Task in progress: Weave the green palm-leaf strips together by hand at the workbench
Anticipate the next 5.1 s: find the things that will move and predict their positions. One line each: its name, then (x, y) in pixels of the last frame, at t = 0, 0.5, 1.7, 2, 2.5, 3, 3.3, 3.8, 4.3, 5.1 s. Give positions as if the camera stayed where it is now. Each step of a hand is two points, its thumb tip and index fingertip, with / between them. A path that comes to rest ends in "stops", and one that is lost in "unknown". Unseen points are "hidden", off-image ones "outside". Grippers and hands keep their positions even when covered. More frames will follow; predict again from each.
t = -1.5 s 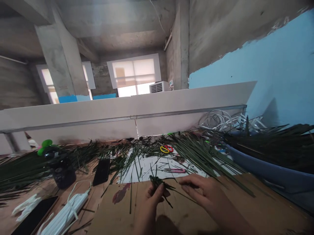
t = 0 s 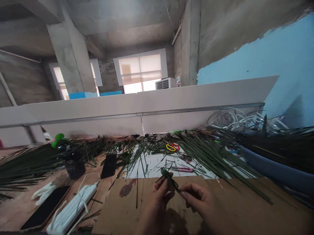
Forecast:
woven green palm-leaf figure: (167, 176) (166, 170) (160, 148) (160, 148) (161, 155) (163, 154) (162, 154) (162, 154) (169, 156) (168, 159)
left hand: (167, 180)/(168, 176) (163, 171)/(166, 173) (159, 147)/(158, 150) (160, 149)/(161, 150) (162, 156)/(163, 157) (164, 155)/(164, 156) (163, 154)/(162, 155) (163, 154)/(161, 155) (171, 160)/(172, 161) (168, 157)/(167, 159)
right hand: (180, 192)/(179, 194) (177, 184)/(176, 187) (164, 152)/(167, 158) (162, 153)/(164, 159) (170, 150)/(168, 153) (166, 156)/(167, 157) (167, 155)/(166, 157) (167, 159)/(164, 158) (170, 151)/(169, 153) (169, 152)/(168, 154)

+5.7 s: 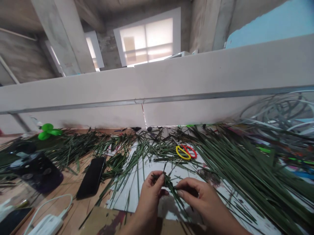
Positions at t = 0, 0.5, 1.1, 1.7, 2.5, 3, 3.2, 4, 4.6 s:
left hand: (166, 176)/(162, 175) (168, 177)/(164, 178) (171, 179)/(168, 178) (172, 182)/(170, 176) (173, 183)/(173, 178) (174, 183)/(171, 178) (175, 182)/(172, 177) (178, 186)/(174, 179) (183, 193)/(175, 181)
right hand: (178, 192)/(175, 193) (179, 200)/(175, 193) (184, 193)/(184, 198) (183, 187)/(178, 185) (177, 189)/(182, 193) (181, 187)/(178, 184) (183, 186)/(182, 189) (183, 190)/(180, 190) (182, 191)/(182, 193)

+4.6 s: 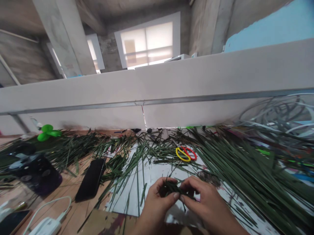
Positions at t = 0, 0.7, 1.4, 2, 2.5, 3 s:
left hand: (183, 195)/(175, 183) (182, 197)/(176, 190) (182, 197)/(177, 188) (181, 193)/(178, 190) (180, 192)/(176, 193) (179, 192)/(175, 191)
right hand: (181, 193)/(182, 195) (183, 193)/(183, 196) (183, 196)/(182, 199) (184, 198)/(179, 185) stops

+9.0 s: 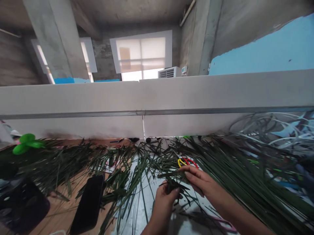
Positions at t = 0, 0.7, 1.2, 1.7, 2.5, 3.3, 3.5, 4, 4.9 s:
woven green palm-leaf figure: (172, 187) (174, 187) (175, 189) (174, 189) (174, 191) (176, 188) (177, 186) stops
short green palm-leaf strip: (173, 174) (188, 186) (188, 190) (189, 191) (190, 194) (191, 189) (191, 188) hidden hidden
left hand: (182, 188)/(179, 186) (183, 192)/(179, 188) (182, 195)/(177, 193) (183, 191)/(179, 191) (181, 195)/(180, 194) (176, 190)/(177, 184) (178, 188)/(179, 183) (179, 184)/(176, 179) (180, 185)/(176, 186)
right hand: (185, 172)/(180, 172) (186, 189)/(180, 187) (186, 190)/(180, 189) (186, 195)/(179, 194) (183, 192)/(181, 195) (185, 188)/(183, 191) stops

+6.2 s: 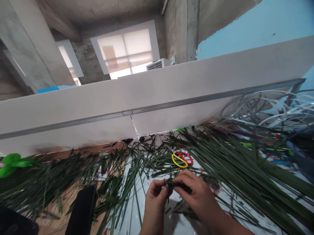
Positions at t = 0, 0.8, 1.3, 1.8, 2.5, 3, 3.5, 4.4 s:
left hand: (169, 186)/(167, 185) (169, 186)/(167, 185) (171, 188)/(167, 188) (170, 187)/(167, 185) (172, 189)/(168, 189) (164, 183)/(161, 178) (168, 185)/(165, 184) (167, 185)/(165, 182)
right hand: (177, 186)/(173, 186) (177, 184)/(177, 187) (177, 184)/(177, 188) (176, 183)/(177, 188) (177, 185)/(178, 193) (176, 182)/(175, 186) (177, 184)/(178, 189) (175, 184)/(173, 184)

